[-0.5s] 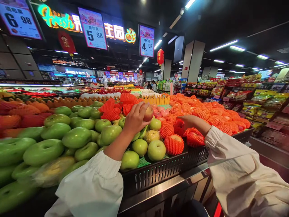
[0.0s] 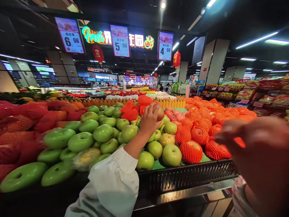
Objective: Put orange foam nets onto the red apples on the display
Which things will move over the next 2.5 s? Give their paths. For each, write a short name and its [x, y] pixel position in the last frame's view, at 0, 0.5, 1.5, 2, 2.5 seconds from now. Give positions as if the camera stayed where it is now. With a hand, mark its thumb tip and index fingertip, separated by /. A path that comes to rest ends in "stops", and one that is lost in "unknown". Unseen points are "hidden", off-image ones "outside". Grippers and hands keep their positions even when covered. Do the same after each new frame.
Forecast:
bare red apple: [159, 113] [158, 112] [182, 106] stops
left hand: [160, 119]/[159, 104] [159, 119]/[158, 103] [143, 111]/[135, 107] unknown

